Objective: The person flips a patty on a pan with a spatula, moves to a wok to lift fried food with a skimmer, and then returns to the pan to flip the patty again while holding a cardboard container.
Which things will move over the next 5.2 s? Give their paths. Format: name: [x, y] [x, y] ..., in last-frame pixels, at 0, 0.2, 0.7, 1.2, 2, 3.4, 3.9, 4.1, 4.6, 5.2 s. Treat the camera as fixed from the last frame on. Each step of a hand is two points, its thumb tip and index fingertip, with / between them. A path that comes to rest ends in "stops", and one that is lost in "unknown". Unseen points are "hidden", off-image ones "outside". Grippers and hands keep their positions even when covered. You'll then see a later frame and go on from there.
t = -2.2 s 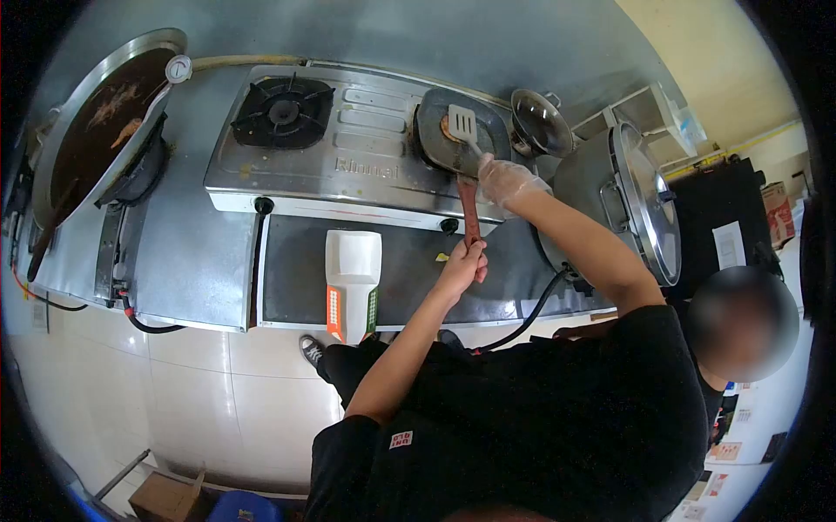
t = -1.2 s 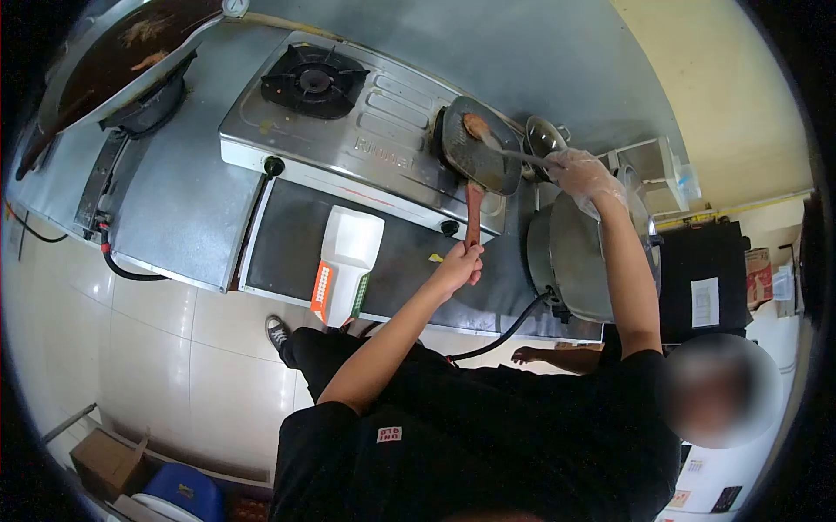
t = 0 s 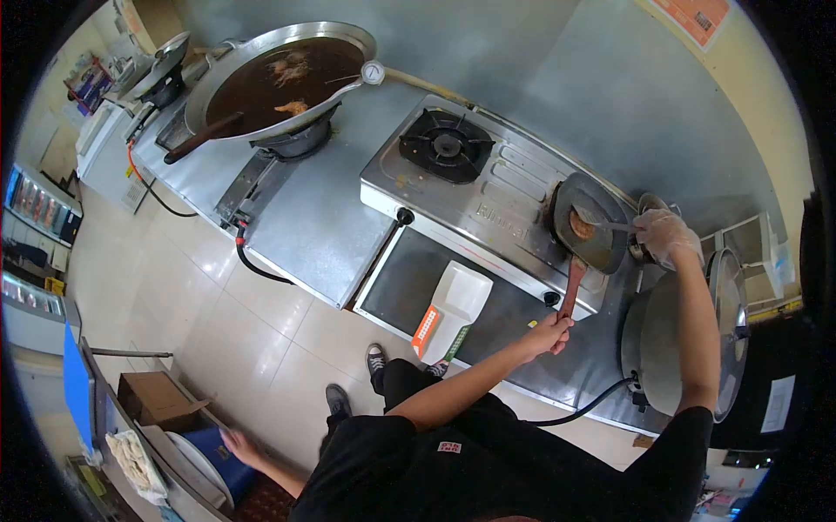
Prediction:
slotted spatula: [610, 224] [610, 222] [611, 222] [604, 255] [609, 232] [615, 238] [616, 236] [616, 237] [619, 230] [607, 235]
left hand: [570, 319]/[573, 325] [570, 319]/[573, 325] [570, 320]/[572, 325] [572, 319]/[574, 325] [575, 322]/[577, 328] [575, 321]/[577, 327] [577, 322]/[574, 329] [571, 321]/[568, 330] [469, 381]/[473, 384] [458, 309]/[430, 296]
right hand: [646, 232]/[641, 229] [641, 244]/[641, 239] [635, 246]/[633, 238] [644, 274]/[641, 269] [634, 254]/[633, 247] [638, 262]/[633, 255] [639, 258]/[636, 253] [636, 257]/[632, 253] [645, 257]/[641, 249] [624, 261]/[623, 250]

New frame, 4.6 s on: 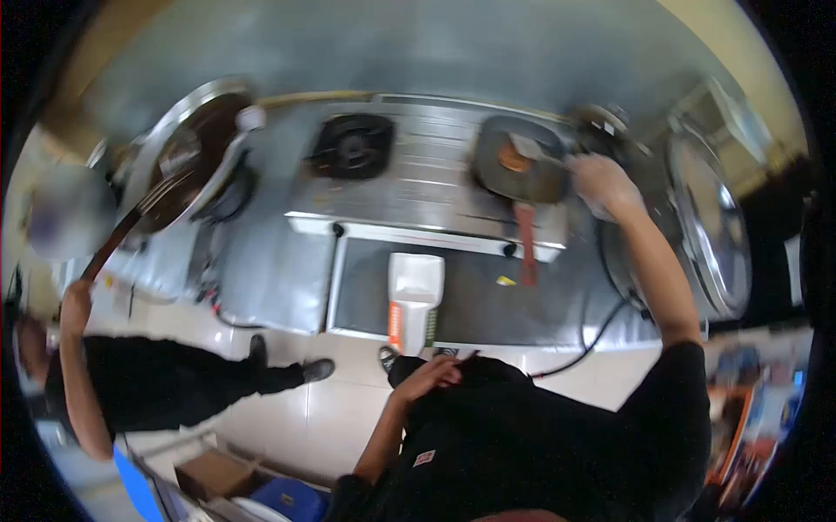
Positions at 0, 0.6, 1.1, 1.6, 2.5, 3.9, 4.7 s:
slotted spatula: [547, 158] [538, 166] [535, 178] stops
white cardboard container with orange and green sides: [415, 301] [417, 301] [368, 340] [270, 348] [270, 299] [277, 298] [293, 302]
left hand: [450, 362]/[458, 362] [416, 296]/[387, 294] [347, 340]/[334, 327] [245, 352]/[243, 342] [319, 425]/[325, 424] [335, 436]/[339, 433] [386, 446]/[381, 439]
right hand: [583, 175]/[577, 168] [562, 188]/[557, 177] [561, 241]/[557, 202] [389, 319]/[392, 311] [297, 310]/[303, 317] [303, 310]/[311, 310] [406, 351]/[403, 339]

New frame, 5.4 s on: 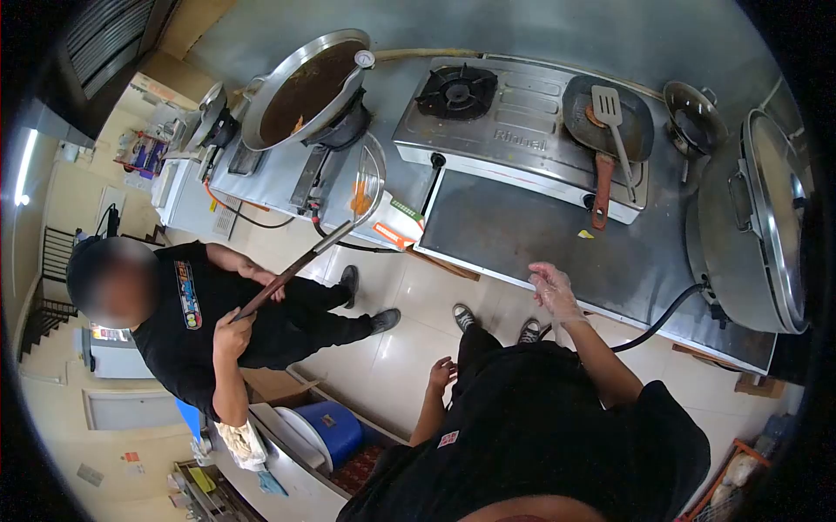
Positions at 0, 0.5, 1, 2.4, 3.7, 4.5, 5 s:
square grill pan with wooden handle: [607, 121] [607, 121] [607, 121] [607, 121] [607, 121] [594, 108] [590, 108]
slotted spatula: [615, 132] [615, 132] [615, 132] [611, 126] [609, 123] [606, 126] [606, 117]
left hand: [451, 361]/[451, 356] [453, 372]/[456, 369] [459, 369]/[462, 366] [595, 197]/[603, 210] [593, 202]/[600, 213] [590, 182]/[604, 200] [588, 183]/[603, 201]
right hand: [534, 279]/[532, 269] [542, 287]/[541, 277] [556, 296]/[553, 286] [626, 154]/[625, 132] [618, 137]/[621, 124] [612, 157]/[616, 146] [610, 141]/[612, 127]

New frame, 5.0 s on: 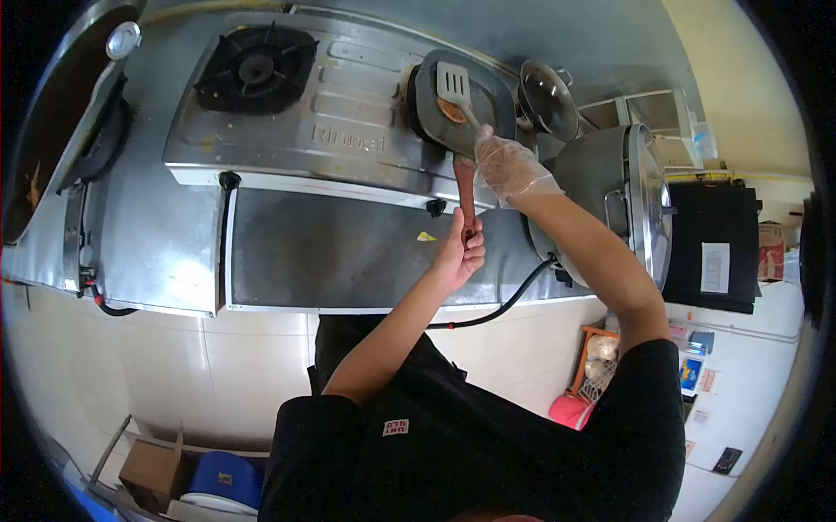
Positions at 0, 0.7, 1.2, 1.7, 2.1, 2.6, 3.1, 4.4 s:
slotted spatula: [468, 110] [468, 127] [460, 116] [457, 115] [461, 116] [458, 116] [472, 118] [494, 111]
round brown patty: [453, 106] [451, 104] [447, 92] [446, 89] [450, 91] [450, 88] [453, 92] [462, 73]
right hand: [489, 156]/[491, 136] [495, 188]/[497, 156] [485, 177]/[478, 142] [480, 169]/[486, 141] [487, 170]/[490, 148] [490, 165]/[489, 141] [507, 167]/[507, 149] [548, 131]/[544, 115]

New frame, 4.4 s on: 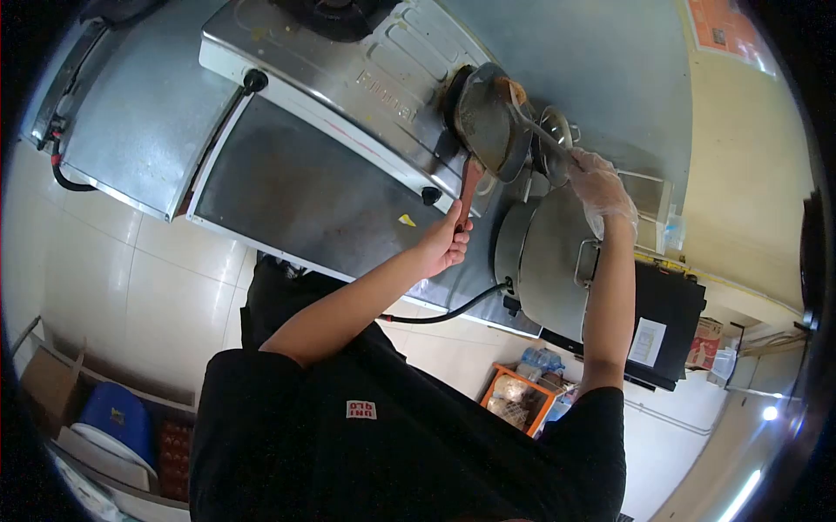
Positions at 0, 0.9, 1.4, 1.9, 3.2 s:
square grill pan with wooden handle: [492, 125] [496, 123] [504, 122] [508, 123] [515, 124]
slotted spatula: [538, 130] [522, 139] [528, 144] [531, 138] [508, 138]
round brown patty: [511, 90] [496, 105] [507, 103] [503, 106] [500, 88]
right hand: [573, 166]/[573, 153] [554, 172]/[551, 159] [570, 174]/[559, 155] [564, 173]/[557, 160] [519, 173]/[515, 175]

